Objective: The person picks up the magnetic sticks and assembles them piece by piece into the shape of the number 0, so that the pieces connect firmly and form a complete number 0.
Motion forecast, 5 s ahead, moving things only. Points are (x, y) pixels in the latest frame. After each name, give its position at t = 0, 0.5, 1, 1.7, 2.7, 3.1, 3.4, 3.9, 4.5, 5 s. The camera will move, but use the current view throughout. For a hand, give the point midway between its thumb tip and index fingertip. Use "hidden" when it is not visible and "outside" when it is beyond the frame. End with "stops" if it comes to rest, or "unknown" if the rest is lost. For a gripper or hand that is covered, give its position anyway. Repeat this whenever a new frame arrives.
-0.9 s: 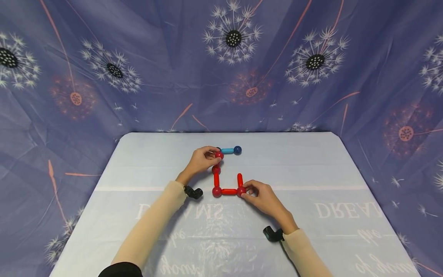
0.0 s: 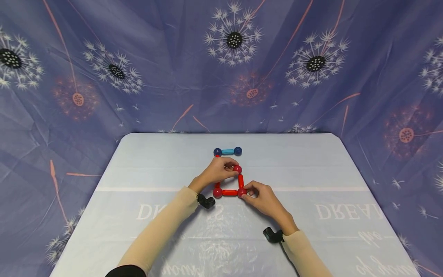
red magnetic stick: hidden hidden hidden hidden hidden hidden (262, 201) (264, 200) (260, 186) (257, 178)
left hand: (238, 171) (240, 170) (240, 170) (234, 166) (219, 194) (217, 193) (218, 192) (219, 188) stops
right hand: (243, 196) (243, 197) (243, 196) (243, 196) (244, 194) (253, 198) (257, 205) (260, 203) (258, 189) (255, 176)

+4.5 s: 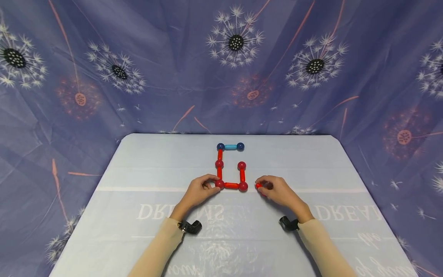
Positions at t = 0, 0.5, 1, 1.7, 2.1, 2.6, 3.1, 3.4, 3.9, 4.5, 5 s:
red magnetic stick: (260, 186) (257, 179) (253, 167) (248, 157) (243, 156) stops
right hand: (258, 189) (255, 177) (253, 162) (248, 152) (243, 152) (240, 151) (241, 153) (241, 153) (242, 152) (242, 152) (242, 156)

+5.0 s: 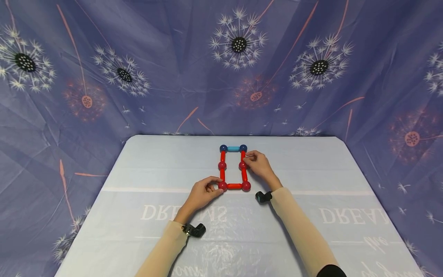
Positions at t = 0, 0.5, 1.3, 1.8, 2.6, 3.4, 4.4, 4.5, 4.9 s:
red magnetic ball: (242, 166) (243, 166) (246, 166) (247, 166) (247, 167) (248, 165) (246, 158) stops
red magnetic stick: (243, 157) (244, 157) (245, 157) (246, 157) (247, 157) (248, 155) (245, 149) stops
red and blue magnetic stick-and-ball frame: (233, 167) (233, 167) (235, 168) (236, 168) (237, 167) (238, 166) (236, 159) stops
left hand: (222, 188) (222, 188) (223, 188) (224, 188) (222, 177) (225, 176) (227, 178) (227, 178) (226, 174)
right hand: (246, 158) (245, 163) (248, 178) (247, 187) (247, 187) (248, 186) (247, 177) (247, 177) (245, 173)

